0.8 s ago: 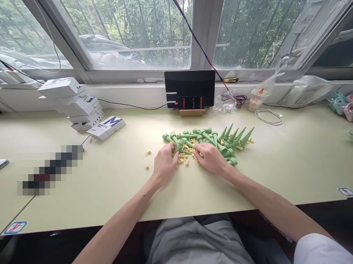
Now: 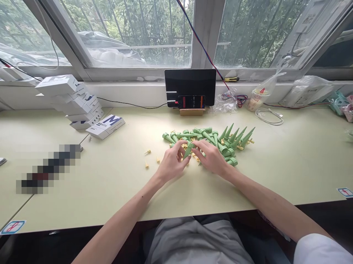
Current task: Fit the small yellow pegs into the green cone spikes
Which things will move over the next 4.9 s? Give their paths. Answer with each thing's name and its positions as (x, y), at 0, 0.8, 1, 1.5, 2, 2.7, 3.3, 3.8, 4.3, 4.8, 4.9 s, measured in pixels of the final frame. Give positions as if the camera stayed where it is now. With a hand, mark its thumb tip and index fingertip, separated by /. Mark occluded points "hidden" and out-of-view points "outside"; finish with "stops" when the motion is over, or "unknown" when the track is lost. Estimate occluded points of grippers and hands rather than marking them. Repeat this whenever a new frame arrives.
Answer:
green cone spike: (189, 150) (176, 141) (176, 141) (178, 144) (180, 144) (180, 145) (181, 146) (183, 147) stops
left hand: (190, 157)/(189, 145) (180, 145)/(178, 136) (181, 145)/(178, 136) (182, 148)/(181, 140) (183, 148)/(183, 141) (185, 149)/(184, 142) (185, 151)/(185, 142) (186, 152)/(186, 142) stops
right hand: (194, 150)/(190, 146) (188, 160)/(183, 158) (186, 163)/(181, 161) (187, 161)/(182, 161) (192, 158)/(182, 160) (193, 156)/(188, 158) (194, 152)/(188, 153) stops

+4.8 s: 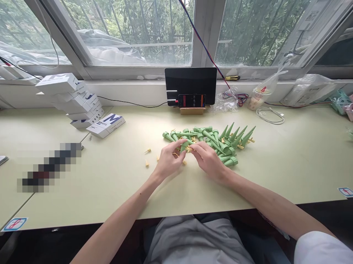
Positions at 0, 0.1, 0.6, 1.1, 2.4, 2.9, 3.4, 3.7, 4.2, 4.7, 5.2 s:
right hand: (193, 151)/(188, 150) (193, 151)/(187, 150) (192, 152)/(189, 151) (193, 151)/(190, 151) (194, 149)/(195, 155) (194, 149)/(199, 158) (194, 150)/(196, 158) (193, 151)/(195, 157) (194, 150)/(197, 158) (194, 148)/(203, 158) (192, 150)/(198, 158)

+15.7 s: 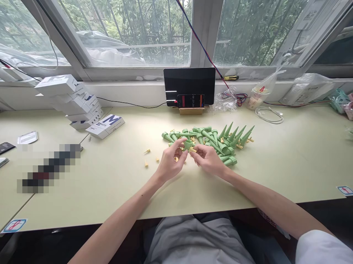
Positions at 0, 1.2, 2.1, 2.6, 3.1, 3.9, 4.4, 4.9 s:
left hand: (188, 151)/(188, 141) (188, 151)/(189, 142) (187, 150)/(189, 141) (189, 155)/(190, 139) (189, 156)/(191, 139) (190, 160)/(191, 140) (189, 158)/(192, 141) (191, 161)/(193, 139)

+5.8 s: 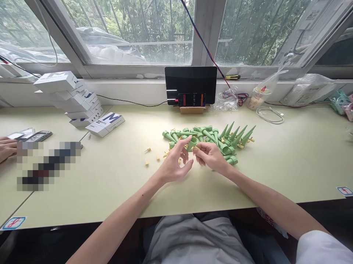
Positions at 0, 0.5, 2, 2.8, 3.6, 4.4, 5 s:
green cone spike: (191, 145) (191, 145) (191, 145) (190, 145) (188, 151) (186, 151) (183, 147)
left hand: (192, 160)/(194, 138) (191, 160)/(194, 138) (191, 161)/(192, 135) (191, 160)/(192, 135) (192, 157)/(192, 138) (191, 155)/(191, 141) (192, 151)/(190, 142)

